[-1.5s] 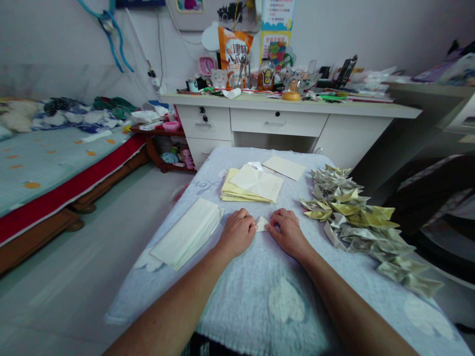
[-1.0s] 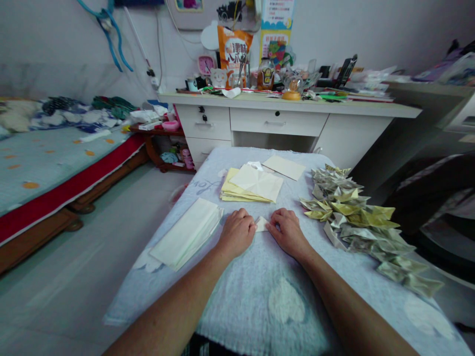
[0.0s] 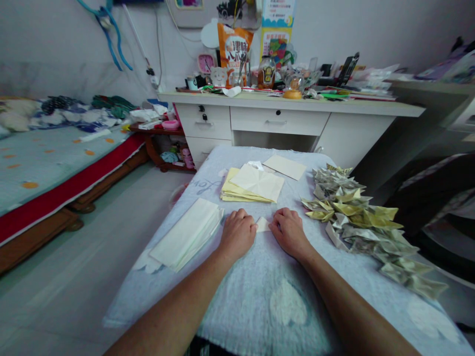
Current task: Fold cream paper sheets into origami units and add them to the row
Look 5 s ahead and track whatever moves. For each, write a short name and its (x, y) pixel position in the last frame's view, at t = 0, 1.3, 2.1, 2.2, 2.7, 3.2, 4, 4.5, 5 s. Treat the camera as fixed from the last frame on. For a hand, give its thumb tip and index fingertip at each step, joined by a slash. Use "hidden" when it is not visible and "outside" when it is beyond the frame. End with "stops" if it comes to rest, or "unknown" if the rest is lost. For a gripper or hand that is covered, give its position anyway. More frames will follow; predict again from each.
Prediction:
left hand: (255, 225)/(252, 229) (250, 231)/(252, 229) (255, 231)/(257, 228) (255, 230)/(258, 229) (260, 227)/(262, 227) (264, 229)/(264, 219) (264, 225)/(265, 225) (263, 227)/(264, 222) (262, 231)/(268, 220)
right hand: (271, 225)/(273, 228) (275, 227)/(273, 221) (271, 233)/(269, 225) (271, 230)/(270, 228) (265, 234)/(267, 214) (264, 235)/(262, 219) (263, 235)/(264, 220) (263, 234)/(258, 223) (264, 236)/(261, 216)

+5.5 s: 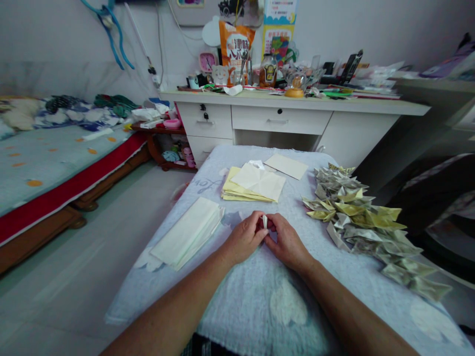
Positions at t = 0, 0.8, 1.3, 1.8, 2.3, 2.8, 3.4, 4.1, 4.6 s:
small folded cream origami paper: (264, 222) (265, 221) (267, 222) (269, 223) (269, 225) (265, 227) (266, 228) (266, 234) (266, 238)
left hand: (266, 230)/(268, 221) (263, 228)/(270, 217) (267, 228)/(274, 213) (265, 227)/(274, 212) (262, 233)/(269, 216) (262, 225)/(263, 218) (270, 229)/(263, 214) (261, 226)/(264, 226) (257, 238)/(265, 236)
right hand: (265, 235)/(260, 221) (266, 233)/(261, 221) (267, 231)/(263, 224) (272, 229)/(267, 215) (274, 231)/(272, 222) (275, 230)/(265, 221) (268, 224)/(270, 233) (271, 229)/(268, 227) (276, 244)/(267, 235)

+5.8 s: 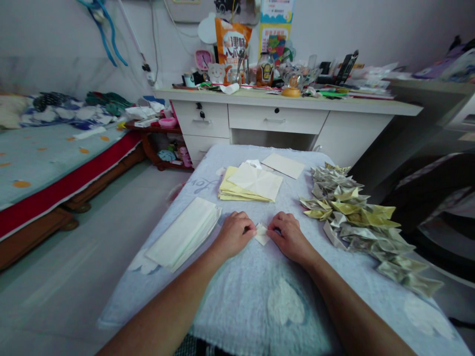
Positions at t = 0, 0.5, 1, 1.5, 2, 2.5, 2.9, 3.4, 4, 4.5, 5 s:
small folded cream origami paper: (261, 234) (261, 234) (260, 234) (262, 236) (263, 235) (262, 232) (262, 237) (268, 222) (265, 231) (260, 228) (259, 228)
left hand: (255, 231)/(254, 235) (254, 229)/(252, 233) (250, 223)/(250, 229) (261, 230)/(254, 226) (261, 230)/(255, 225) (261, 231)/(259, 225) (266, 231)/(268, 234) (265, 224)/(259, 223) (258, 231)/(261, 234) (257, 231)/(256, 234) (254, 229)/(250, 231)

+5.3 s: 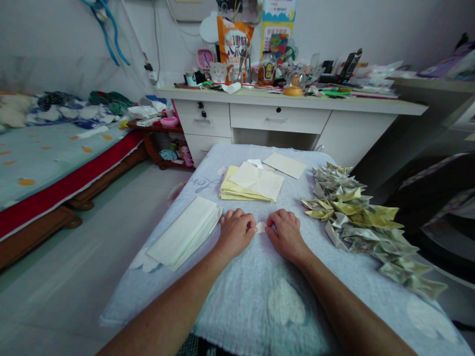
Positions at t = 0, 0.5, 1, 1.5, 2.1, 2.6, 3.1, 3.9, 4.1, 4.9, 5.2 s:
left hand: (256, 230)/(253, 228) (257, 232)/(252, 228) (255, 232)/(260, 228) (262, 235)/(263, 228) (265, 230)/(261, 223) (267, 235)/(262, 227) (264, 232)/(263, 224) (267, 235)/(263, 215) (267, 237)/(265, 222) (266, 227)/(262, 232) (263, 224)/(260, 222)
right hand: (267, 228)/(268, 227) (263, 230)/(267, 224) (273, 229)/(271, 225) (268, 233)/(268, 228) (265, 228)/(267, 226) (263, 231)/(266, 228) (269, 233)/(264, 226) (269, 227)/(267, 224) (264, 229)/(267, 235) (264, 229)/(265, 238) (269, 238)/(267, 230)

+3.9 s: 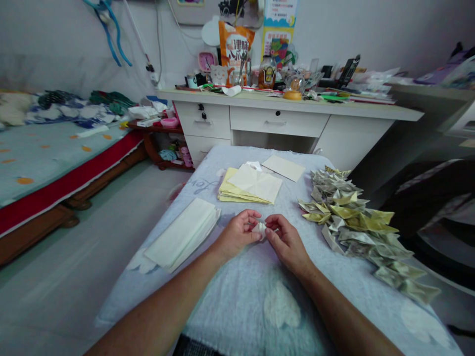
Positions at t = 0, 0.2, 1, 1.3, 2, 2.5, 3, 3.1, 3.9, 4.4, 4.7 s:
left hand: (264, 238)/(261, 218) (264, 240)/(262, 224) (263, 230)/(259, 234) (261, 227)/(257, 225) (255, 240)/(257, 236) (260, 240)/(259, 240) (260, 240)/(259, 244) (261, 241)/(259, 244) (256, 238)/(256, 243) (255, 236)/(254, 240) (253, 235)/(253, 239)
right hand: (267, 230)/(264, 226) (261, 232)/(264, 238) (262, 231)/(262, 240) (266, 240)/(264, 232) (264, 240)/(257, 236) (263, 239)/(261, 239) (263, 239)/(260, 240) (263, 240)/(260, 241) (262, 238)/(257, 240) (264, 234)/(264, 237) (263, 232)/(264, 236)

